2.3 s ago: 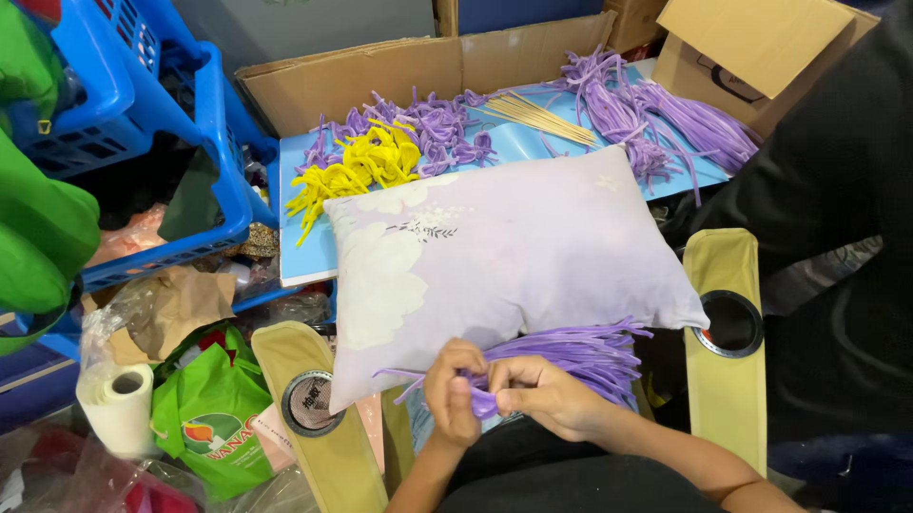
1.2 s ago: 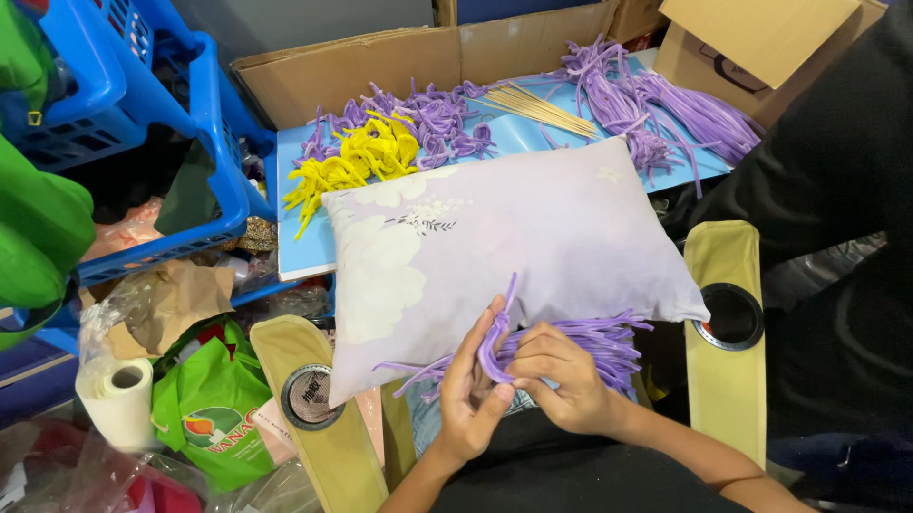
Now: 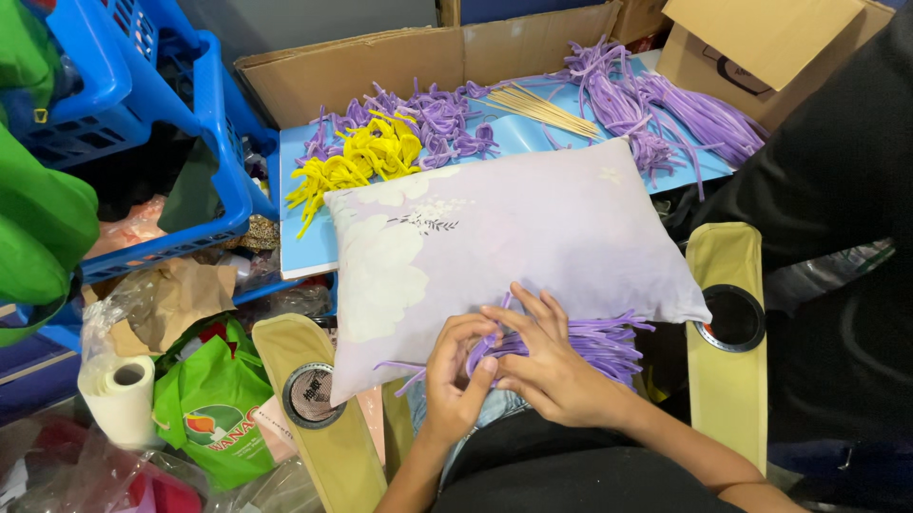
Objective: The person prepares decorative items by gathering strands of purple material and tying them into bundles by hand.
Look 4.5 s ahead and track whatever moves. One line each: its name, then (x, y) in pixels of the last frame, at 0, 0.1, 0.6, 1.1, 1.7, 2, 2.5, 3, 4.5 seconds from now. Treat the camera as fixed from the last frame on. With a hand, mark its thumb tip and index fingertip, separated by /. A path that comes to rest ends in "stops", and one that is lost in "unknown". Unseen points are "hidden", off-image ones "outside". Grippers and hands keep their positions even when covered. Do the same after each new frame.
tied purple pipe cleaner bundle: (482, 346) (482, 346) (483, 344) (495, 353) (529, 209) hidden hidden hidden hidden
bunch of purple pipe cleaners: hidden hidden hidden hidden hidden hidden hidden (477, 310) (489, 271)
left hand: (491, 355)/(493, 331) (490, 351)/(492, 330) (480, 338)/(478, 330) (506, 353)/(502, 348) (505, 219)/(524, 209) (489, 163)/(463, 117) (464, 164)/(465, 178) (463, 166)/(464, 177) (469, 226)/(496, 241)
right hand: (497, 382)/(497, 380) (497, 376)/(497, 369) (493, 382)/(493, 372) (510, 345)/(515, 353) (583, 244)/(582, 250) (580, 293)/(578, 299) (505, 355)/(502, 343) (514, 318)/(510, 321) (513, 246)/(504, 228)

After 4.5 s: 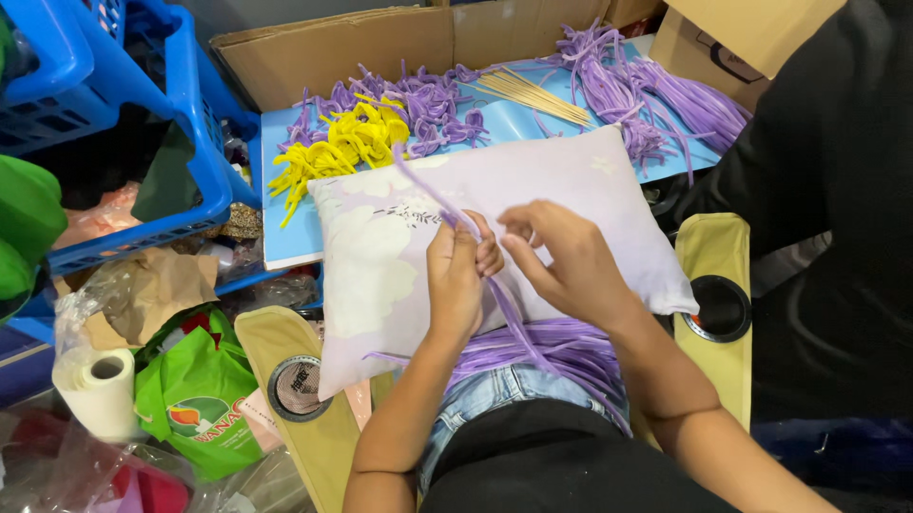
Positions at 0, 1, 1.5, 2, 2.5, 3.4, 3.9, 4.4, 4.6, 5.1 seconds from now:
bunch of purple pipe cleaners: (482, 264) (491, 250) (157, 397) (288, 338) (398, 303) (435, 329) (367, 293) (314, 357) (284, 409) (269, 489)
single purple pipe cleaner: hidden hidden (778, 54) (555, 217) (505, 235) stops
left hand: (462, 216)/(490, 232) (498, 219)/(512, 264) (6, 405)/(45, 405) (245, 275)/(273, 290) (404, 266)/(434, 287) (462, 290)/(500, 315) (364, 277)/(397, 209) (205, 348)/(301, 291) (39, 450)/(124, 391) unknown
right hand: (507, 238)/(498, 219) (478, 209)/(473, 205) (812, 106)/(751, 149) (464, 225)/(461, 209) (400, 252)/(384, 238) (433, 274)/(429, 289) (382, 283)/(374, 287) (354, 373)/(395, 399) (378, 405)/(407, 423) (432, 433)/(456, 447)

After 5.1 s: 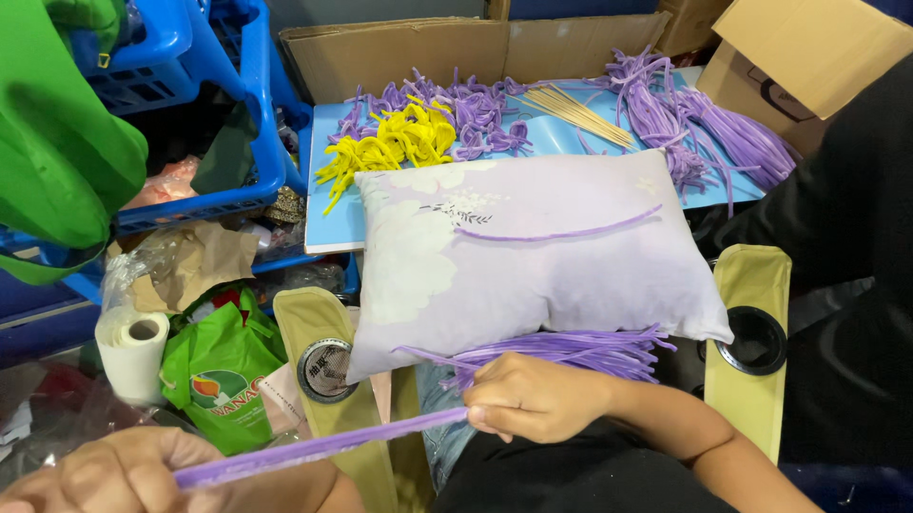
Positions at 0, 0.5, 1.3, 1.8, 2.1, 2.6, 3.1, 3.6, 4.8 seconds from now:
bunch of purple pipe cleaners: (317, 447) (327, 439) (402, 328) (499, 270) (512, 252) (515, 322) (490, 369) (463, 324) hidden
right hand: (475, 414)/(492, 433) (487, 386)/(510, 416) (526, 305)/(527, 307) (521, 251)/(526, 262) (524, 238)/(528, 252) (537, 261)/(539, 261) (533, 305)/(533, 302) (484, 323)/(474, 318) (506, 363)/(502, 386)

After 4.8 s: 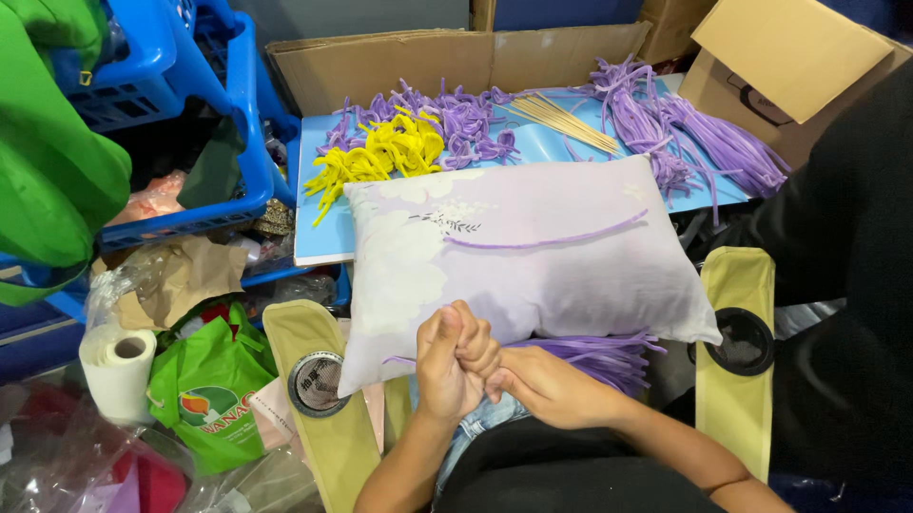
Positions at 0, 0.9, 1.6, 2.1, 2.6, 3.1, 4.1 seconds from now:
bunch of purple pipe cleaners: hidden (437, 375) (489, 317) (517, 299) (530, 264) (520, 258) hidden
left hand: (445, 310)/(460, 347) (343, 333)/(372, 369) (460, 206)/(461, 243) (487, 215)/(507, 249) (513, 235)/(554, 266) (501, 218)/(545, 236) (427, 246)/(458, 281)
right hand: (495, 374)/(493, 397) (473, 388)/(488, 423) (521, 313)/(494, 315) (519, 303)/(508, 300) (522, 274)/(514, 290) (523, 273)/(506, 271) (504, 294)/(509, 294)

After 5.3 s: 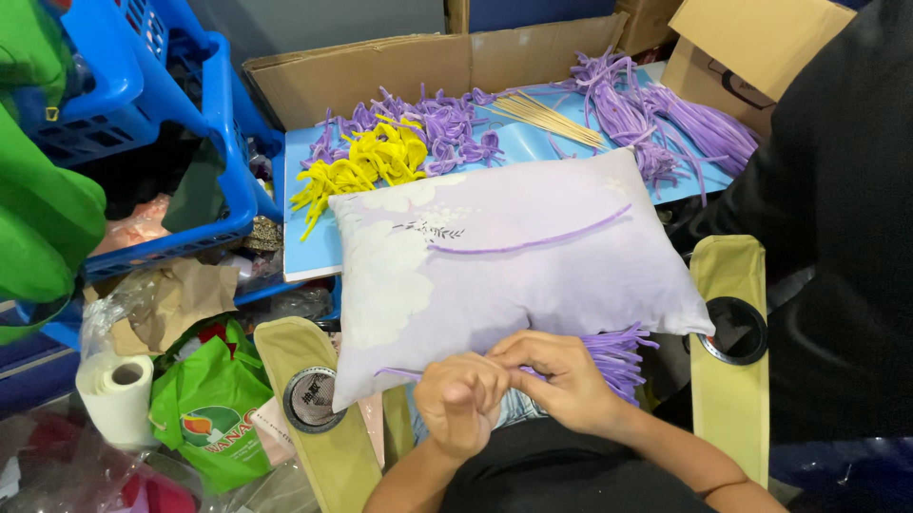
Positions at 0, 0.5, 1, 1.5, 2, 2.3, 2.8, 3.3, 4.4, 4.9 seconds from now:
bunch of purple pipe cleaners: hidden hidden (513, 278) (517, 281) (584, 256) (544, 263) (518, 369) (512, 371) (491, 348) (559, 296)
single purple pipe cleaner: (535, 244) (535, 244) (535, 244) (535, 244) (533, 244) (531, 277) (513, 368) (502, 371) (501, 349) (565, 304)
left hand: (452, 390)/(467, 413) (414, 297)/(448, 336) (527, 285)/(528, 271) (527, 281)/(539, 276) (502, 252)/(505, 252) (527, 278)/(530, 278) (501, 379)/(514, 388) (472, 373)/(501, 373) (331, 356)/(334, 372) (391, 320)/(364, 313)
right hand: (501, 376)/(494, 369) (506, 337)/(503, 328) (548, 295)/(544, 300) (549, 297)/(546, 300) (606, 260)/(607, 263) (561, 273)/(564, 275) (530, 371)/(532, 361) (526, 372)/(512, 357) (600, 326)/(599, 339) (693, 248)/(684, 270)

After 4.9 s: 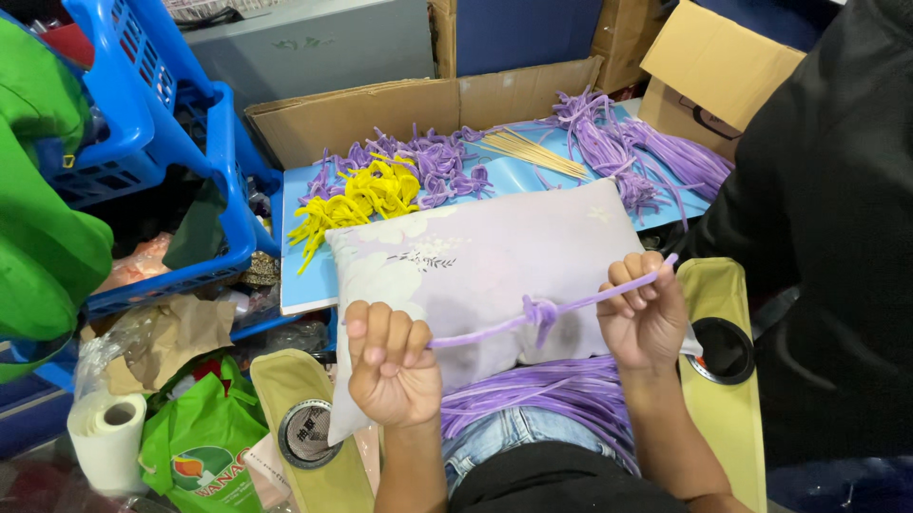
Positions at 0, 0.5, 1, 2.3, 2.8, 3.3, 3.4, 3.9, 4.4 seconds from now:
bunch of purple pipe cleaners: (539, 315) (541, 322) (542, 320) (493, 316) (457, 320) (452, 341) (453, 348) hidden hidden
single purple pipe cleaner: (535, 316) (536, 315) (536, 324) (477, 287) (421, 320) (414, 340) (414, 345) (393, 404) (386, 420)
left hand: (382, 341)/(356, 335) (369, 316)/(395, 305) (348, 309)/(412, 296) (423, 263)/(462, 265) (329, 312)/(361, 316) (329, 340)/(361, 344) (326, 338)/(351, 348) (294, 380)/(318, 404) (295, 398)/(309, 421)
right hand: (662, 266)/(656, 288) (691, 282)/(674, 299) (676, 269)/(663, 280) (490, 281)/(486, 275) (439, 348)/(435, 290) (443, 359)/(443, 334) (445, 359)/(448, 347) (424, 413)/(417, 404) (424, 434)/(440, 455)

